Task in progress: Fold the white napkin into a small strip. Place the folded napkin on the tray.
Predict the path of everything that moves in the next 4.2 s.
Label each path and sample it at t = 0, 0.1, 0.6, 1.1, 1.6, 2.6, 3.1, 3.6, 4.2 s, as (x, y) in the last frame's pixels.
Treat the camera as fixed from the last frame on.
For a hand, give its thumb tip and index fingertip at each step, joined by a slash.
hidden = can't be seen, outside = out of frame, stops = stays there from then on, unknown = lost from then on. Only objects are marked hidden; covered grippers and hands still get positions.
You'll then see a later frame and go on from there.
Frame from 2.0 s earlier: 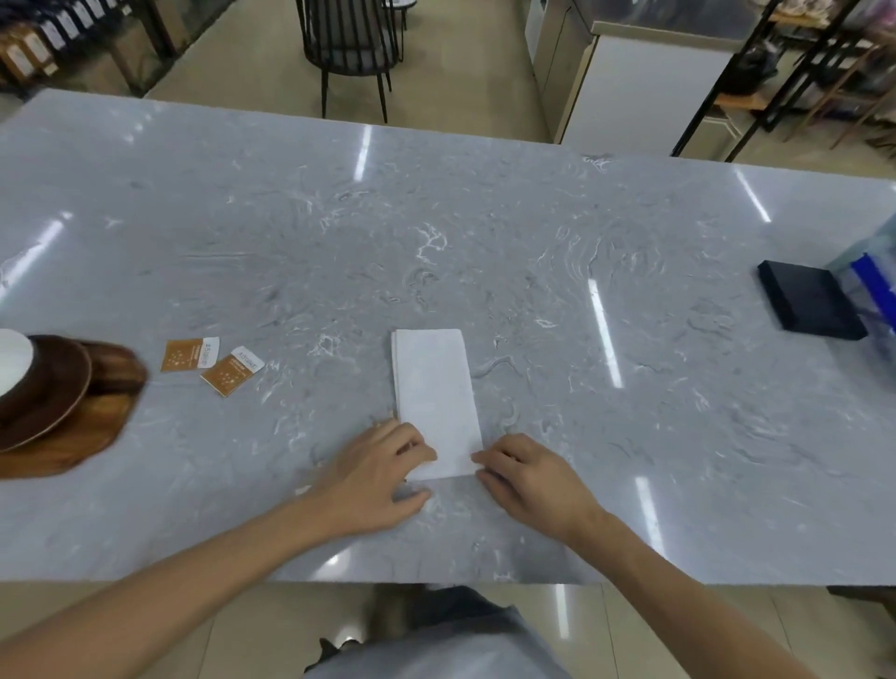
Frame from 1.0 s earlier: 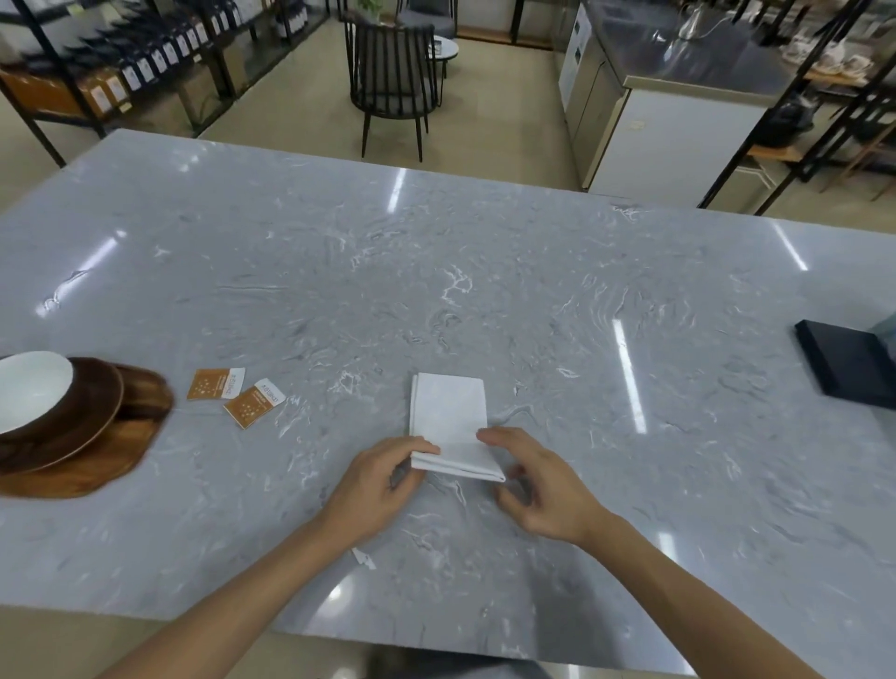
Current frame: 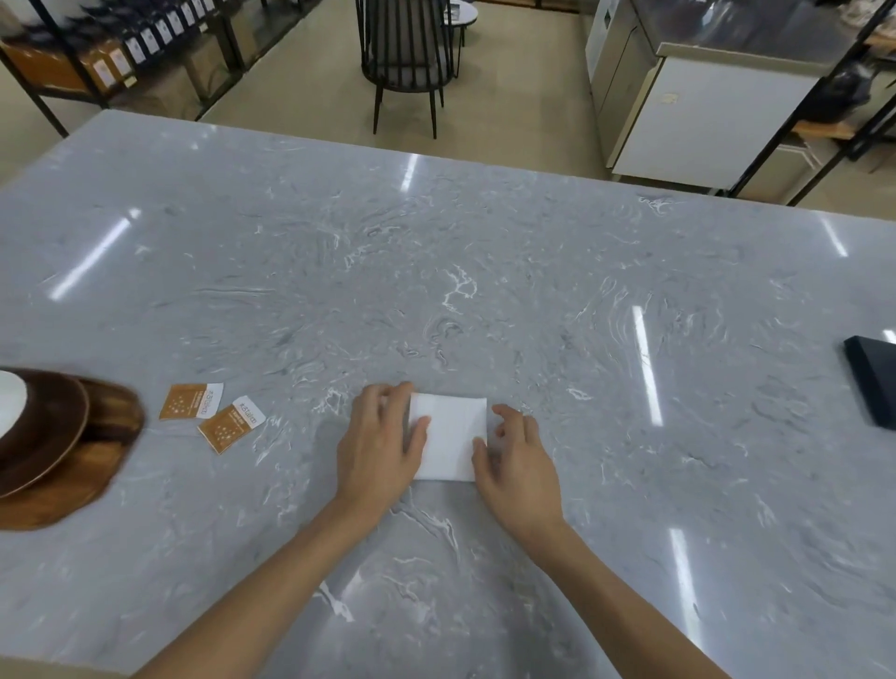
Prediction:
white paper napkin: (448, 437) (450, 436) (445, 430) (445, 437) (447, 419) (448, 399) (449, 397) (415, 395) (105, 574)
left hand: (420, 419)/(407, 390) (434, 415)/(428, 385) (442, 430)/(430, 380) (422, 500)/(430, 441) (418, 436)/(429, 425) (438, 404)/(424, 363) (437, 403)/(417, 357) (390, 404)/(385, 363) (61, 575)/(46, 550)
right hand: (481, 441)/(496, 411) (471, 431)/(483, 396) (453, 429)/(463, 385) (475, 487)/(469, 450) (477, 450)/(472, 419) (462, 401)/(483, 377) (464, 396)/(481, 412) (428, 392)/(428, 390) (131, 562)/(140, 535)

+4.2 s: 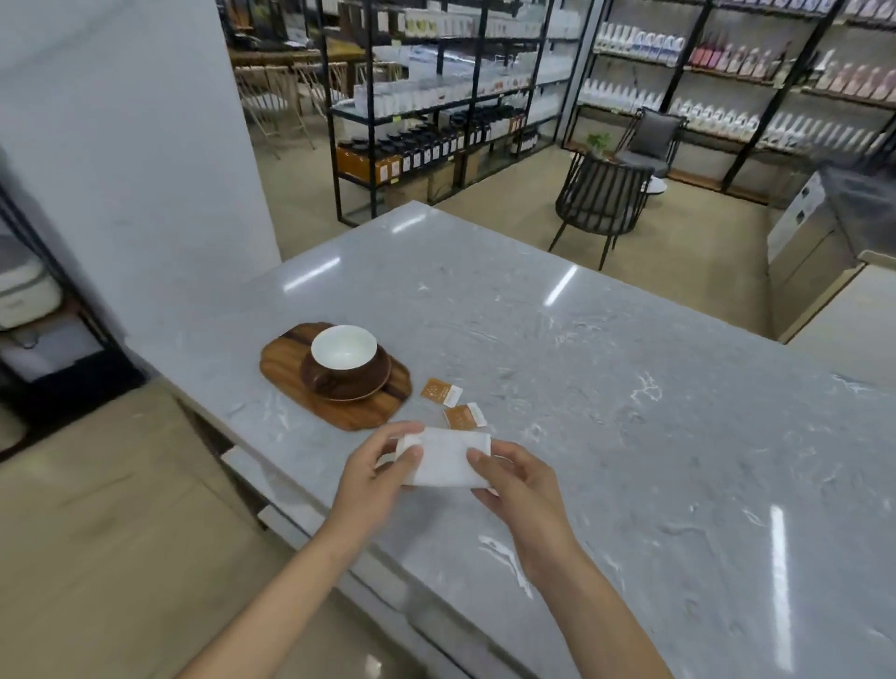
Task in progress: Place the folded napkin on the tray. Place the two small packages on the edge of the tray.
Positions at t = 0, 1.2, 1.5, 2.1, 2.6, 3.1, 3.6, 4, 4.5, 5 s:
white paper napkin: (444, 458) (208, 404) (227, 368) (283, 353) (292, 354) (294, 347) stops
small orange and white packet: (441, 392) (441, 392) (441, 392) (441, 392) (441, 392) (441, 392) (441, 392) (441, 392) (434, 387) (443, 338)
left hand: (418, 448)/(422, 429) (187, 389)/(187, 378) (220, 352)/(222, 333) (291, 333)/(300, 333) (302, 335)/(315, 331) (312, 330)/(329, 326) (338, 312)/(358, 306) (406, 333)/(424, 333) (431, 373)/(443, 372) (447, 346)/(444, 351)
right hand: (473, 454)/(472, 444) (237, 412)/(239, 400) (243, 383)/(238, 369) (252, 371)/(279, 367) (262, 369)/(286, 371) (259, 354)/(281, 356) (364, 358)/(367, 358) (433, 379)/(468, 390) (447, 378)/(449, 382) (460, 332)/(460, 331)

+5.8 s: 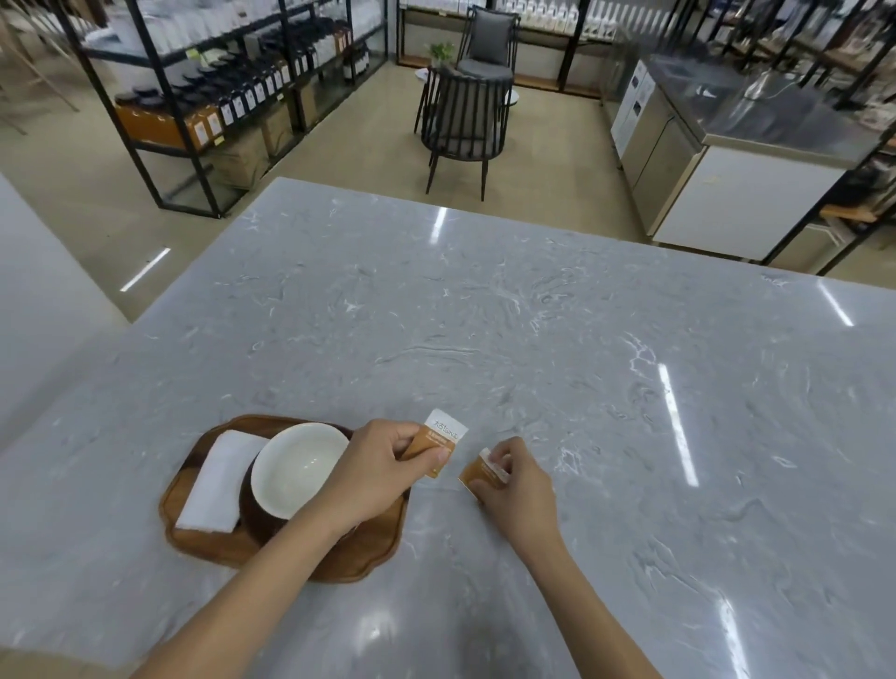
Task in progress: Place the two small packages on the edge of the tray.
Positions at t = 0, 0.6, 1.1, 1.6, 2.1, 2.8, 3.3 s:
small orange and white packet: (435, 441) (455, 480) (455, 505) hidden hidden hidden hidden
small orange and white packet: (483, 473) (491, 493) (484, 511) (395, 519) (390, 510) (382, 513) (364, 545)
left hand: (443, 450)/(444, 456) (458, 490)/(478, 474) (459, 534)/(451, 498) (386, 560)/(376, 523) (367, 563)/(367, 528) (350, 574)/(349, 541) (304, 549)/(319, 524)
right hand: (475, 486)/(490, 465) (492, 484)/(503, 455) (487, 502)/(496, 482) (413, 491)/(405, 492) (407, 482)/(406, 477) (405, 493)/(411, 484) (394, 477)/(398, 463)

